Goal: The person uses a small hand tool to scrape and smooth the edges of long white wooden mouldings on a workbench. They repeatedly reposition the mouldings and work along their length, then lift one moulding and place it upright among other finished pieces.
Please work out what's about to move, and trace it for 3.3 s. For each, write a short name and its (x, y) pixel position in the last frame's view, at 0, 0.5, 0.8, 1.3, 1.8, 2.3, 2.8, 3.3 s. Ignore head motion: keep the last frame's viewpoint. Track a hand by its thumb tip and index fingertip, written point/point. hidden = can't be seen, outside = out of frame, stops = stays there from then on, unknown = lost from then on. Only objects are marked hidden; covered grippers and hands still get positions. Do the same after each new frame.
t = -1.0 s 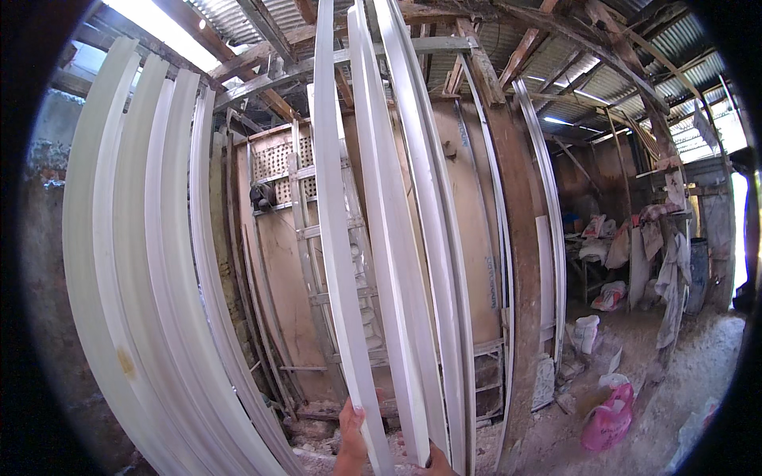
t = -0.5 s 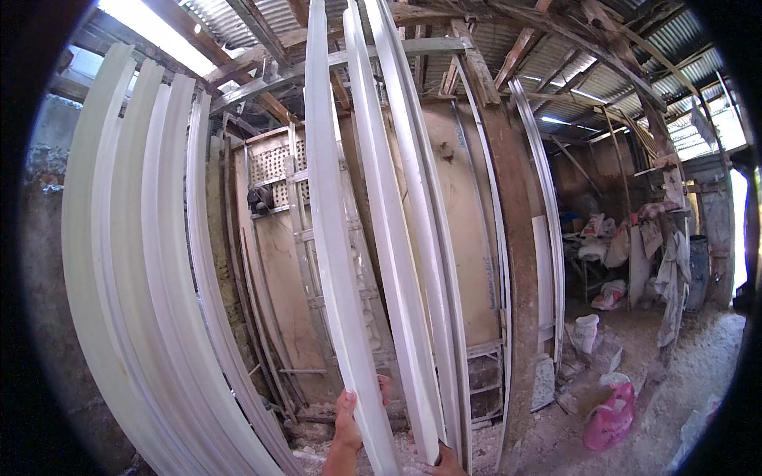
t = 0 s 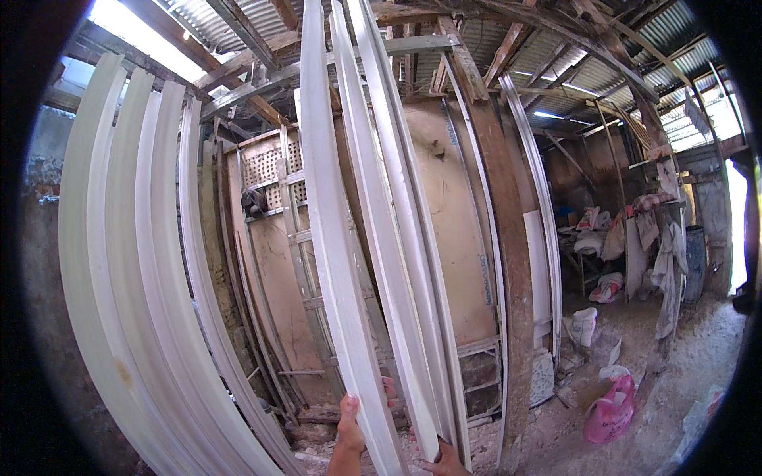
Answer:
long white moulding: (332, 238) (331, 237) (323, 236) (325, 234) (332, 234) (344, 239) (399, 251) (398, 303)
long white moulding: (381, 238) (381, 238) (381, 237) (382, 235) (383, 235) (387, 240) (438, 244) (424, 309)
left hand: (350, 396)/(375, 380) (348, 398)/(374, 380) (343, 391)/(369, 374) (346, 393)/(375, 380) (351, 396)/(376, 385) (365, 419)/(380, 400) (415, 418)/(391, 387) (423, 430)/(400, 407)
right hand: (409, 465)/(425, 436) (409, 466)/(422, 437) (410, 465)/(427, 437) (410, 466)/(426, 437) (410, 467)/(428, 438) (410, 465)/(432, 438) (409, 470)/(436, 442) outside

